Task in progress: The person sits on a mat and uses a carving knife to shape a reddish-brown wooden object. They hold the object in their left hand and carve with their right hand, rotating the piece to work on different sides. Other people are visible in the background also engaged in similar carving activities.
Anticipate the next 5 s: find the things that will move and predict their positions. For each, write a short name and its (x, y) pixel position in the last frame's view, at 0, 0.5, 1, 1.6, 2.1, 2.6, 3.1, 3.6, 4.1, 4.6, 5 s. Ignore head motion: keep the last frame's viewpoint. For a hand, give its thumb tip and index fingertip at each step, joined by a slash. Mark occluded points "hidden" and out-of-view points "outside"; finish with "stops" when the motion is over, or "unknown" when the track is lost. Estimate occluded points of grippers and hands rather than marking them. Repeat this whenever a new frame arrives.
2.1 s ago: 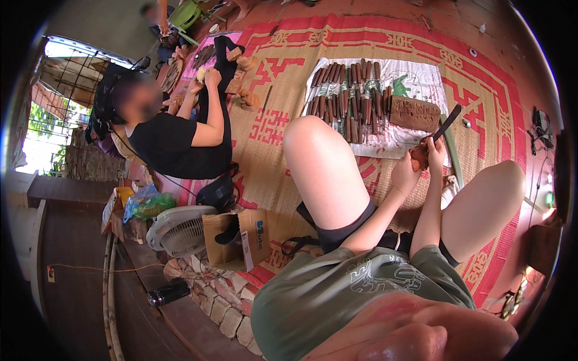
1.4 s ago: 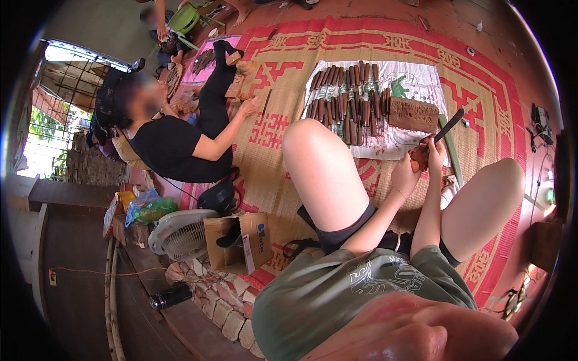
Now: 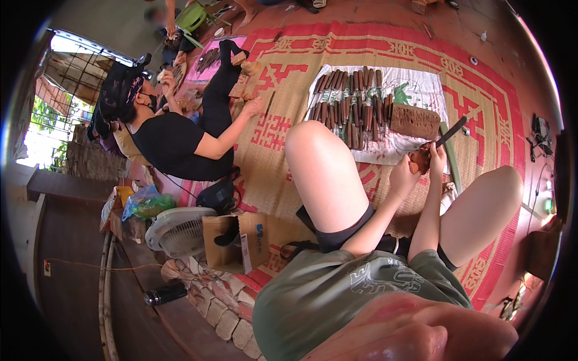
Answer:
reddish-brown wooden figurine: (419, 162) (424, 171) (418, 166) (402, 160) (405, 156) (401, 157) (413, 112) (427, 92) (391, 93) (396, 105) (406, 113)
long dark carving knife: (450, 134) (460, 142) (449, 138) (447, 140) (452, 141) (450, 138) (497, 142) (496, 144) (496, 157) (477, 153) (474, 134)
left hand: (421, 170)/(411, 163) (428, 171)/(420, 158) (422, 161)/(414, 152) (404, 150)/(400, 147) (411, 157)/(404, 150) (409, 155)/(402, 152) (426, 115)/(415, 93) (433, 116)/(418, 90) (396, 86)/(393, 80) (390, 83)/(394, 79) (387, 79)/(400, 84)
right hand: (434, 142)/(430, 146) (446, 140)/(442, 143) (435, 138)/(431, 141) (434, 138)/(430, 141) (439, 138)/(435, 142) (439, 136)/(435, 141) (480, 135)/(473, 132) (483, 135)/(478, 133) (472, 132)/(476, 128) (443, 124)/(449, 122) (437, 112)/(442, 115)

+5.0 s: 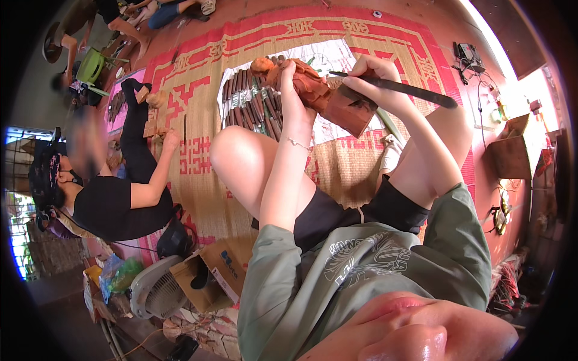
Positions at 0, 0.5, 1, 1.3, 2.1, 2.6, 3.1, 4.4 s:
reddish-brown wooden figurine: (315, 92) (333, 99) (338, 99) (336, 98) (337, 96) (339, 97) (339, 96) (345, 95)
long dark carving knife: (396, 87) (401, 94) (410, 94) (415, 94) (416, 95) (415, 98) (414, 100) (420, 93)
left hand: (285, 65)/(300, 65) (309, 72)/(331, 70) (330, 90)/(340, 75) (325, 93)/(336, 75) (328, 96)/(338, 76) (330, 95)/(340, 76) (336, 98)/(342, 82) (350, 100)/(351, 82)
right hand: (349, 79)/(355, 80) (359, 83)/(366, 83) (369, 82)/(379, 84) (372, 88)/(384, 89) (376, 87)/(389, 89) (375, 91)/(388, 92) (371, 90)/(382, 91) (372, 91)/(384, 87)

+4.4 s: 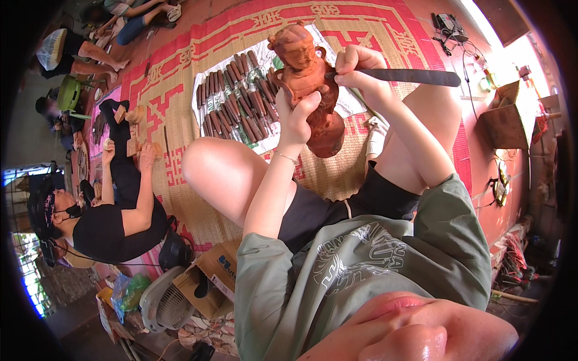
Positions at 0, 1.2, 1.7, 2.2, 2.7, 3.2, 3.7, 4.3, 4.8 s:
long dark carving knife: (396, 75) (397, 68) (402, 69) (398, 71) (398, 69) (397, 66) (403, 64) stops
left hand: (314, 94)/(315, 73) (306, 93)/(311, 73) (302, 94)/(312, 71) (302, 95)/(312, 71) (303, 95)/(311, 69) (304, 97)/(315, 70) (312, 97)/(319, 72) stops

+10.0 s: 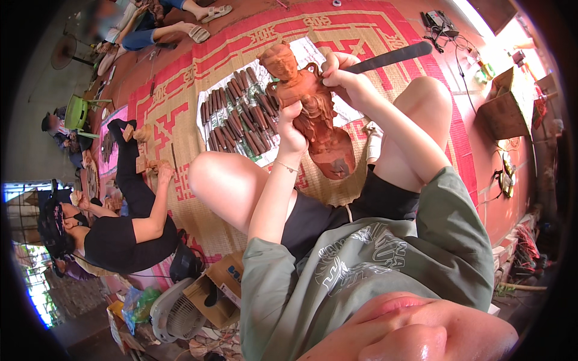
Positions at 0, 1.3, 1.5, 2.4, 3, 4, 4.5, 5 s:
reddish-brown wooden figurine: (309, 108) (304, 107) (305, 108) (308, 113) (302, 107) (300, 129) (306, 135) (306, 150)
long dark carving knife: (377, 62) (377, 65) (374, 69) (372, 71) (385, 67) (393, 66) (333, 88) (339, 14)
left hand: (294, 103)/(308, 82) (291, 103)/(309, 83) (292, 103)/(310, 85) (295, 105)/(320, 90) (306, 95)/(302, 87) (305, 124)/(285, 114) (315, 125)/(293, 111) (305, 121)/(296, 113)
right hand: (325, 80)/(333, 77) (329, 85)/(339, 78) (327, 88)/(338, 81) (328, 87)/(337, 84) (337, 71)/(345, 72) (343, 62)/(346, 64) (297, 88)/(300, 88) (303, 36)/(302, 35)

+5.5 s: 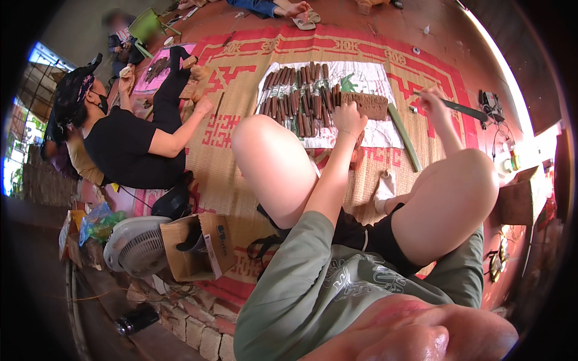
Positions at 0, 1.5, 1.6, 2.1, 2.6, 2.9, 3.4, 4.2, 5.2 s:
reddish-brown wooden figurine: (356, 147) (362, 116) (360, 118) (357, 125) (359, 126) (358, 125) (354, 127) (348, 125) (347, 127)
long dark carving knife: (453, 106) (418, 106) (414, 110) (408, 126) (390, 129) (392, 133) (389, 138) (389, 132) (383, 134)
left hand: (361, 117)/(354, 113) (353, 99)/(347, 101) (349, 101)/(344, 102) (344, 109)/(340, 108) (349, 113)/(345, 115) (348, 112)/(344, 115) (344, 115)/(340, 121) (337, 112)/(332, 117) (341, 120)/(332, 118)
right hand: (423, 93)/(425, 94) (397, 98)/(397, 100) (392, 104)/(394, 104) (384, 119)/(389, 121) (367, 126)/(370, 127) (367, 130)/(371, 132) (363, 134)/(366, 136) (365, 133)/(368, 134) (359, 132)/(363, 132)

